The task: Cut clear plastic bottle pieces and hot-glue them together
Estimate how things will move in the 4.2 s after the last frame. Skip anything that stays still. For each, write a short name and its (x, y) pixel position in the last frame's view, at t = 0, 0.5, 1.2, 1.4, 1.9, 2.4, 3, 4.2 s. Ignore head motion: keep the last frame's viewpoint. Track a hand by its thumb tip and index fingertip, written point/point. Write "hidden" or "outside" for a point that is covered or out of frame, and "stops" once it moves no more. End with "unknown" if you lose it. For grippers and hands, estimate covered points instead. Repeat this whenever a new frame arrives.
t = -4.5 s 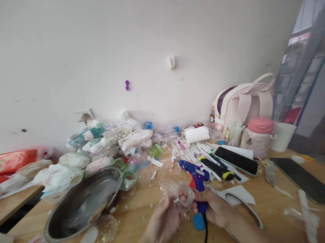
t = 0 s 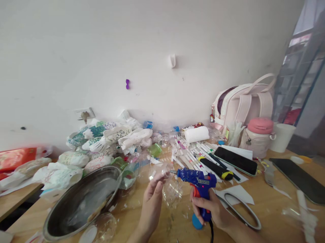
left hand: (160, 182)/(163, 176) (160, 182)/(163, 176) (161, 183)/(163, 175) (161, 183)/(163, 176) (163, 183)/(165, 177) (166, 185)/(165, 178) (165, 184)/(164, 177) (161, 181)/(162, 176)

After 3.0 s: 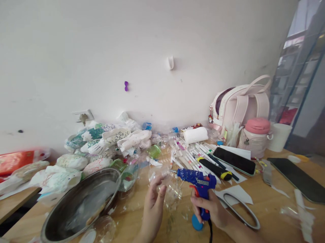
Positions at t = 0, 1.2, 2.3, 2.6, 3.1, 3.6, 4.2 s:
left hand: (165, 185)/(164, 178) (160, 182)/(161, 177) (158, 184)/(160, 177) (157, 183)/(160, 176) (156, 182)/(159, 176) stops

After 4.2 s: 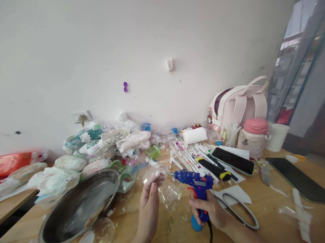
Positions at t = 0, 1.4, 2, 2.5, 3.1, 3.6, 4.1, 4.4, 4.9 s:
blue hot glue gun: (199, 183) (199, 183) (199, 184) (199, 183) (199, 184) (201, 183) (201, 175) stops
round clear plastic bottle piece: (153, 175) (154, 176) (154, 176) (155, 175) (155, 175) (159, 175) (166, 179) (170, 182) (171, 184)
left hand: (153, 183)/(157, 176) (152, 184)/(155, 177) (152, 183)/(155, 178) (151, 182)/(155, 177) (152, 182)/(155, 177) (155, 182)/(156, 179) (160, 181)/(161, 181) (162, 184)/(166, 182) (163, 185)/(166, 186)
right hand: (188, 200)/(193, 204) (188, 199)/(194, 205) (189, 202)/(193, 205) (188, 200)/(193, 205) (189, 202)/(193, 205) (190, 199)/(194, 202) (194, 186)/(190, 188) (194, 189)/(195, 197) (190, 186)/(194, 199)

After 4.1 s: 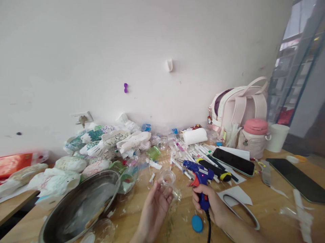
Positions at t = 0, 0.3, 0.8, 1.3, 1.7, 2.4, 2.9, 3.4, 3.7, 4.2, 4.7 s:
blue hot glue gun: (201, 176) (200, 176) (199, 177) (199, 177) (200, 177) (200, 186) stops
round clear plastic bottle piece: (167, 180) (170, 182) (171, 185) (171, 185) (172, 186) (157, 178) stops
left hand: (161, 182)/(162, 182) (163, 184)/(166, 183) (163, 185)/(167, 187) (163, 185)/(166, 186) (163, 186)/(167, 187) (156, 182)/(157, 181) stops
right hand: (194, 187)/(191, 188) (194, 190)/(195, 198) (191, 187)/(195, 200) (191, 189)/(195, 203) (190, 187)/(192, 198) (188, 201)/(191, 204) (188, 203)/(192, 208) (189, 204)/(193, 207) stops

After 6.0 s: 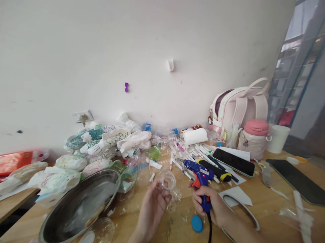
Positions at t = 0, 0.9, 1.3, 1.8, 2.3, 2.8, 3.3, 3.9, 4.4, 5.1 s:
round clear plastic bottle piece: (166, 181) (178, 195) (178, 196) (178, 196) (179, 196) (178, 196) (179, 197) (179, 198) (179, 198) (173, 189)
left hand: (161, 181)/(161, 182) (170, 189)/(174, 193) (170, 190)/(175, 192) (170, 190)/(176, 194) (170, 191)/(176, 194) (169, 190)/(177, 194) (169, 190)/(177, 194) (169, 191)/(176, 196) (169, 191)/(176, 196) (164, 187)/(169, 189)
right hand: (197, 191)/(193, 191) (187, 194)/(188, 195) (187, 196)/(187, 196) (187, 196)/(190, 197) (187, 196)/(187, 197) (187, 197)/(188, 198) (187, 197)/(189, 198) (188, 197)/(188, 198) (187, 196)/(189, 196) (186, 193)/(187, 197)

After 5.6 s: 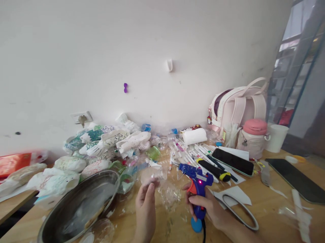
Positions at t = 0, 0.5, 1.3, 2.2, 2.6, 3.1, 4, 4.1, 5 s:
left hand: (153, 183)/(153, 180) (154, 184)/(155, 180) (155, 186)/(155, 180) (158, 187)/(161, 187) (159, 187)/(162, 181) (160, 189)/(162, 183) (158, 188)/(160, 181) (158, 188)/(160, 181) (160, 190)/(163, 184)
right hand: (190, 199)/(185, 193) (190, 204)/(184, 200) (191, 199)/(186, 197) (191, 200)/(185, 199) (191, 196)/(185, 195) (192, 197)/(187, 196) (192, 200)/(189, 203) (192, 201)/(189, 204) (192, 200)/(193, 205)

